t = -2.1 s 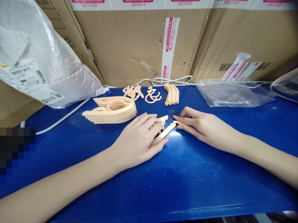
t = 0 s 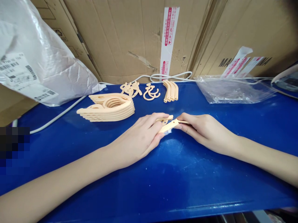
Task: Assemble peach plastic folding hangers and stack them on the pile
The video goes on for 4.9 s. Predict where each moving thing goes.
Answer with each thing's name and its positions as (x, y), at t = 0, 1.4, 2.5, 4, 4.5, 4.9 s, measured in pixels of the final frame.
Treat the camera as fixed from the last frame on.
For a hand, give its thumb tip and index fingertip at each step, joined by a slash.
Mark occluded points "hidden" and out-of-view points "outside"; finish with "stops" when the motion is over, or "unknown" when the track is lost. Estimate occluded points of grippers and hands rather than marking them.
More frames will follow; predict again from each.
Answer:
small peach plastic hanger clip: (183, 122) (181, 129) (185, 124) (184, 130) (184, 129) (186, 128)
left hand: (164, 133)/(170, 128) (164, 136)/(172, 128) (165, 136)/(170, 130) (165, 139)/(169, 136) (164, 138)/(169, 134) unknown
right hand: (177, 126)/(176, 127) (177, 128)/(185, 128) (176, 130)/(180, 129) (178, 135)/(183, 134) (176, 133)/(184, 134) (176, 132)/(187, 135)

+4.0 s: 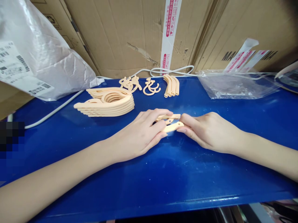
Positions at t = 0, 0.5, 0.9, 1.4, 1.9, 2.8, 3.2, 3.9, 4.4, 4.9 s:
right hand: (179, 130)/(184, 129) (177, 128)/(184, 129) (176, 127)/(187, 130) (178, 130)/(183, 129) (178, 131)/(181, 128) (175, 125)/(186, 126) (177, 126)/(185, 130) (178, 131)/(184, 127) (178, 128)/(183, 126) (177, 126)/(186, 128)

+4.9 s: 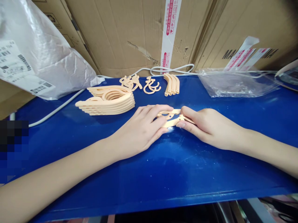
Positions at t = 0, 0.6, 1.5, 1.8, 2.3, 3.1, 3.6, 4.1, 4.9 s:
peach plastic folding hanger: (167, 121) (167, 122) (167, 123) (168, 123) (167, 124) (166, 125) (162, 128) (160, 131) (157, 134)
small peach plastic hanger clip: (187, 120) (187, 122) (188, 123) (187, 124) (187, 124) (188, 127) (190, 134) (188, 143) (181, 141)
left hand: (167, 129)/(170, 124) (167, 131)/(169, 126) (168, 131)/(170, 127) (168, 131)/(169, 128) (170, 132)/(169, 131) (168, 132)/(171, 128) (170, 136)/(165, 130) (162, 125)/(167, 117) (165, 126)/(161, 119)
right hand: (177, 124)/(187, 125) (179, 127)/(184, 122) (178, 127)/(187, 122) (179, 127)/(186, 121) (178, 128)/(187, 123) (177, 131)/(187, 128) (179, 139)/(189, 137) (188, 148)/(185, 152) (188, 145)/(169, 144)

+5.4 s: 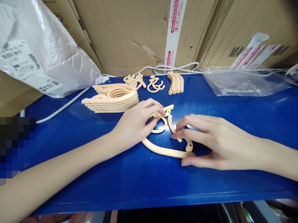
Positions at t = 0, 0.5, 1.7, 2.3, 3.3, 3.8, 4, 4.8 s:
peach plastic folding hanger: (162, 131) (162, 131) (169, 129) (176, 130) (176, 123) (177, 114) (177, 114) (175, 117)
small peach plastic hanger clip: (184, 140) hidden (176, 116) (172, 116) (165, 116) (162, 108) (163, 108) (163, 111)
left hand: (159, 116)/(166, 118) (159, 114)/(162, 112) (151, 117)/(164, 111) (159, 129)/(171, 112) (172, 138)/(171, 107) (170, 130)/(172, 100) (169, 130)/(172, 101) (173, 135)/(176, 103)
right hand: (183, 161)/(175, 141) (192, 155)/(175, 157) (188, 113)/(182, 113) (182, 130)/(175, 117) (181, 129)/(174, 108) (187, 104)/(200, 116) (189, 104)/(195, 115) (185, 108)/(200, 121)

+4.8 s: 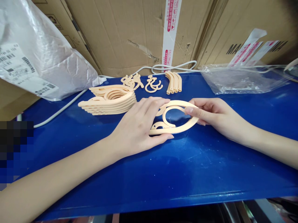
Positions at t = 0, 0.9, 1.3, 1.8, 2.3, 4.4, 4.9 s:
peach plastic folding hanger: (173, 118) (108, 80) (106, 91) (106, 93) (106, 93) (108, 96) (108, 95)
small peach plastic hanger clip: (161, 111) (90, 76) (94, 87) (94, 88) (95, 88) (96, 92) (96, 91)
left hand: (171, 135)/(174, 104) (104, 95)/(108, 68) (102, 101)/(107, 78) (103, 103)/(107, 79) (102, 103)/(107, 79) (89, 110)/(90, 106) unknown
right hand: (183, 109)/(199, 121) (180, 124)/(173, 116) stops

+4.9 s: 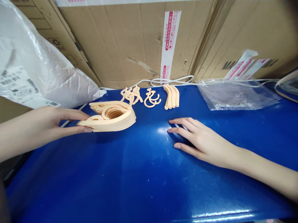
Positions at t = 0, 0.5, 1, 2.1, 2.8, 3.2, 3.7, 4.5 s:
right hand: (176, 146)/(169, 134) (176, 145)/(169, 133) (176, 146)/(169, 134) (176, 146)/(169, 133) (179, 137)/(171, 128) (179, 101)/(178, 95) (172, 96)/(172, 92) (170, 93)/(175, 87)

